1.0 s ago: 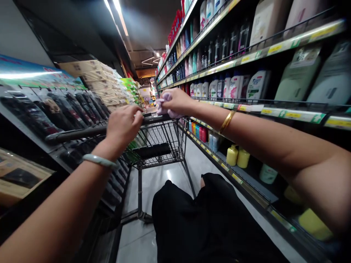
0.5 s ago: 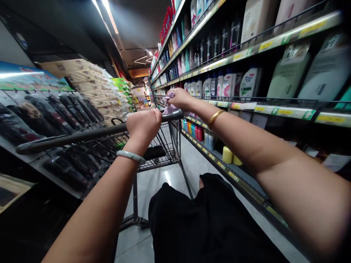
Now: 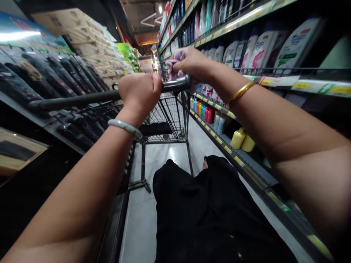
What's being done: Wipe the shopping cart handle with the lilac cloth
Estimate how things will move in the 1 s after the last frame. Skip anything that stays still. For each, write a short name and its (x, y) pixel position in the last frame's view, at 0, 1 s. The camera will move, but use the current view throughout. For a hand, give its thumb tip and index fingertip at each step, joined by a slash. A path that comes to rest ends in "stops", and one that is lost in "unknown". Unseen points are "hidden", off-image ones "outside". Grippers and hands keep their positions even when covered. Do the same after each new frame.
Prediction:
black wire shopping cart: (156, 121) (158, 109)
lilac cloth: (175, 66) (184, 91)
left hand: (158, 72)/(155, 86) (145, 75)/(142, 92)
right hand: (170, 66)/(173, 72) (180, 82)/(182, 85)

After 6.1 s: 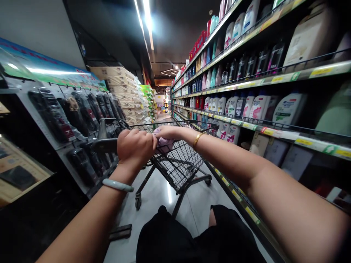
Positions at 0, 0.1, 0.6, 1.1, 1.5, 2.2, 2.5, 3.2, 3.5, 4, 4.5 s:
lilac cloth: (163, 140) (165, 139) (172, 136) (166, 137) (178, 136) (179, 140) (182, 139) (189, 138) (208, 135) (214, 138) (227, 140)
left hand: (156, 136)/(148, 144) (153, 135)/(144, 144) (140, 135)/(134, 143) (147, 137)/(143, 138) (158, 141)/(151, 145) (156, 142)/(149, 147) (156, 143)/(148, 147) (172, 139)/(160, 148) (176, 136)/(165, 147) (168, 139)/(160, 148) (164, 139)/(156, 149)
right hand: (157, 138)/(161, 139) (161, 139)/(163, 138) (170, 134)/(169, 136) (164, 139)/(163, 138) (176, 143)/(175, 140) (183, 143)/(179, 136) unknown

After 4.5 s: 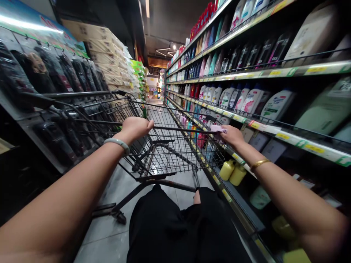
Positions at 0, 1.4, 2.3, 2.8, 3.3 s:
black wire shopping cart: (162, 142) (163, 136) (167, 136) (170, 133) (173, 134)
lilac cloth: (217, 129) (214, 138) (198, 140) (195, 141) (192, 142)
left hand: (154, 121)/(144, 132) (184, 130)/(181, 134) (199, 138)/(195, 132) (189, 141)/(189, 135) (178, 141)/(181, 135)
right hand: (221, 132)/(220, 132) (215, 139)/(212, 139) (198, 142)/(197, 142) unknown

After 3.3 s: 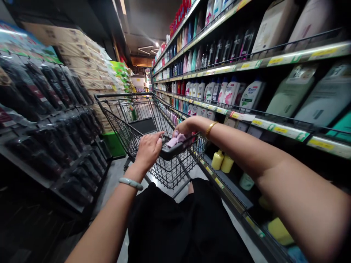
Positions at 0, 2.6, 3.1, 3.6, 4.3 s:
black wire shopping cart: (156, 133) (145, 137) (145, 138) (141, 139) (141, 138)
lilac cloth: (176, 139) (152, 140) (158, 140) (164, 140) (172, 139)
left hand: (161, 139)/(165, 133) (159, 143)/(156, 149) (150, 143)/(148, 150) (125, 145)/(122, 153) (129, 142)/(123, 149)
right hand: (180, 143)/(178, 146) (153, 153)/(155, 151) unknown

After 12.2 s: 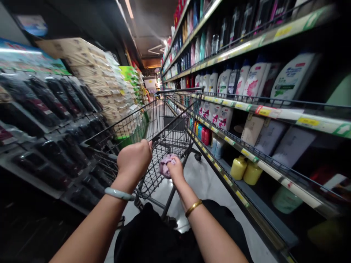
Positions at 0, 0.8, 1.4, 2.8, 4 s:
black wire shopping cart: (154, 142) (144, 140) (148, 140) (134, 148) (142, 150)
lilac cloth: (167, 164) (161, 149) (161, 156) (161, 149) (160, 168)
left hand: (151, 142)/(143, 150) (132, 145)/(125, 154) (117, 143)/(113, 153) (126, 143)/(131, 143) (141, 141)/(143, 135)
right hand: (167, 160)/(169, 158) (163, 155)/(161, 151) (164, 153)/(163, 151) (160, 155)/(157, 151) (165, 168)/(161, 167)

